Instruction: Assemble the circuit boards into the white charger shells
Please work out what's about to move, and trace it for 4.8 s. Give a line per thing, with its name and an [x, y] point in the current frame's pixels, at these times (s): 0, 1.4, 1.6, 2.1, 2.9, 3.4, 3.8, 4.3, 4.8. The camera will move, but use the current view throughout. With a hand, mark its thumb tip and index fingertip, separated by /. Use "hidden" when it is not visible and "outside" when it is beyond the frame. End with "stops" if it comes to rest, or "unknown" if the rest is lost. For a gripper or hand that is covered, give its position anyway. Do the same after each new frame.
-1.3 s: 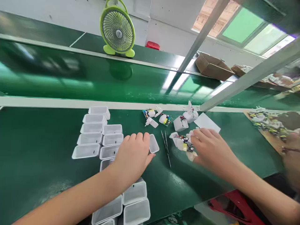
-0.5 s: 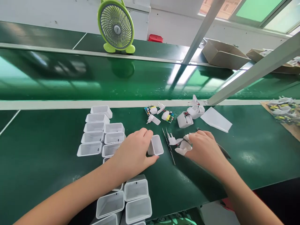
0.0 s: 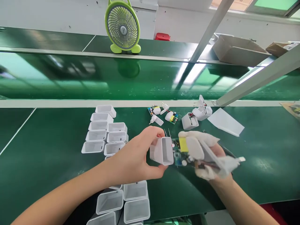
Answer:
white charger shell: [162, 151] [161, 155] [161, 155] [161, 155] [161, 154] [161, 155] [162, 155] [167, 166] [160, 147]
circuit board with wired plug cap: [187, 151] [179, 156] [180, 156] [181, 155] [181, 156] [181, 156] [181, 157] [176, 172] [161, 146]
left hand: [164, 167]/[165, 145] [162, 166]/[170, 147] [162, 166]/[171, 146] [164, 166]/[172, 146] [163, 165]/[171, 145] [164, 165]/[172, 145] [164, 166]/[173, 145] [165, 183]/[177, 147] [159, 157]/[163, 135]
right hand: [196, 171]/[189, 136] [178, 170]/[180, 141] [179, 174]/[182, 142] [180, 175]/[183, 142] [183, 175]/[183, 141] [180, 175]/[185, 142] [181, 175]/[186, 141] [181, 172]/[172, 151] [163, 151]/[162, 145]

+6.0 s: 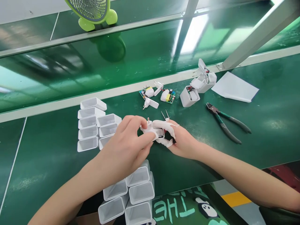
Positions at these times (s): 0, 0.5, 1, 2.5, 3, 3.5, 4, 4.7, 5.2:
white charger shell: [158, 133] [154, 135] [149, 135] [141, 138] hidden hidden [132, 150] hidden [149, 66]
circuit board with wired plug cap: [158, 133] [153, 135] [148, 136] hidden hidden hidden [129, 152] hidden [149, 58]
white charger shell: [109, 121] [109, 121] [109, 121] [109, 121] [109, 121] [109, 121] [109, 121] [109, 121] [121, 121]
left hand: [146, 141]/[153, 140] [155, 141]/[147, 137] [149, 144]/[148, 140] [132, 125]/[133, 99] [157, 170]/[160, 124] [156, 151]/[160, 120] [157, 155]/[156, 123] [138, 143]/[139, 115] [118, 117]/[113, 128]
right hand: [162, 138]/[154, 131] [163, 139]/[154, 131] [163, 139]/[159, 139] [166, 139]/[166, 144] [169, 139]/[163, 127] [169, 134]/[157, 124] [166, 144]/[159, 131] [166, 136]/[167, 118] [158, 69]/[156, 46]

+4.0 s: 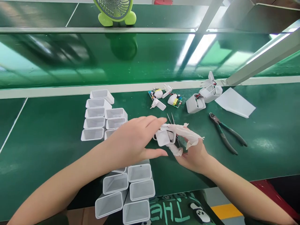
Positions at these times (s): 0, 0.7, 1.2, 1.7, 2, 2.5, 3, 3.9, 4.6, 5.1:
white charger shell: [166, 136] [184, 127] [165, 68] [138, 67] stops
circuit board with wired plug cap: [169, 136] hidden [167, 62] [137, 58] stops
white charger shell: [116, 114] [116, 114] [128, 116] [139, 118] [141, 119] [143, 124] [147, 143] [152, 132] [159, 138] [160, 139]
circuit board with wired plug cap: [156, 94] [156, 94] [156, 94] [155, 94] [158, 100] [151, 106] [183, 118] [182, 128] [181, 141] [179, 139]
left hand: [165, 153]/[167, 122] [149, 138]/[153, 111] [127, 111]/[121, 122] [144, 128]/[138, 111] [144, 128]/[142, 114] [143, 135]/[142, 122] [159, 150]/[136, 141] [157, 147]/[152, 121] [154, 147]/[168, 129] [156, 145]/[169, 128]
right hand: [171, 145]/[168, 130] [173, 136]/[180, 118] [170, 73]/[172, 52] [173, 103]/[172, 105] [167, 97]/[164, 96] [156, 108]/[156, 105] [189, 122]/[186, 110] [192, 139]/[185, 114] [183, 159]/[188, 125] [182, 156]/[185, 125]

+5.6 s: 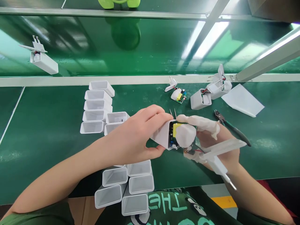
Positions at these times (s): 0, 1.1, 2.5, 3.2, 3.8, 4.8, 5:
white charger shell: [163, 135] [163, 136] [165, 129] [166, 127] [169, 122] [169, 126] [170, 126]
circuit board with wired plug cap: [182, 136] [176, 136] [166, 128] [167, 126] [170, 121] [169, 126] [170, 126]
left hand: [159, 140]/[173, 122] [159, 142]/[174, 127] [157, 124]/[165, 112] [155, 125]/[164, 117] [152, 123]/[162, 121] [158, 135]/[159, 130] [159, 135]/[155, 134]
right hand: [184, 151]/[189, 120] [178, 152]/[180, 126] [169, 136]/[169, 127] [167, 137]/[164, 139] [171, 129]/[172, 121] [170, 131]/[175, 133] [169, 131]/[175, 133]

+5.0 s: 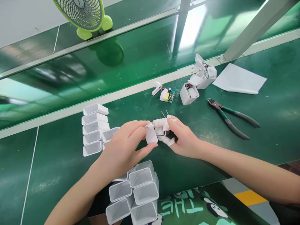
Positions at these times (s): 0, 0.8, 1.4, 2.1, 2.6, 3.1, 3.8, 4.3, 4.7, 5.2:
white charger shell: [160, 131] [159, 131] [155, 133] [151, 130] [154, 126] [156, 126] [165, 134] [159, 136] stops
metal tweezers: [165, 114] [165, 114] [165, 114] [200, 122] [236, 129] [262, 123] stops
left hand: [151, 142]/[143, 144] [149, 141]/[144, 139] [152, 145]/[143, 118] [140, 138]/[138, 127] [136, 134]/[135, 129] [146, 143]/[143, 123] [156, 148]/[155, 123] [155, 148]/[154, 135] [148, 151]/[151, 137] [154, 151]/[151, 139]
right hand: [163, 135]/[167, 136] [163, 137]/[164, 139] [165, 136]/[167, 145] [170, 133]/[171, 141] [172, 130]/[167, 134] [167, 128]/[166, 124] [168, 131]/[156, 123] [166, 139]/[165, 138] [165, 138]/[170, 145] [173, 130]/[171, 124]

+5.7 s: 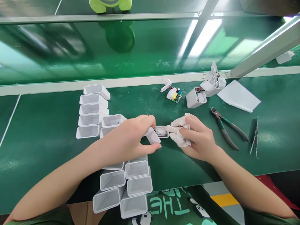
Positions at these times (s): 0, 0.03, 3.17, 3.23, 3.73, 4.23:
metal tweezers: [255, 136] [255, 136] hidden hidden hidden [203, 143]
left hand: [157, 144]/[153, 134] [157, 144]/[153, 134] [164, 147]/[153, 139] [164, 147]/[153, 139] [163, 147]/[153, 139] [160, 148]/[154, 138]

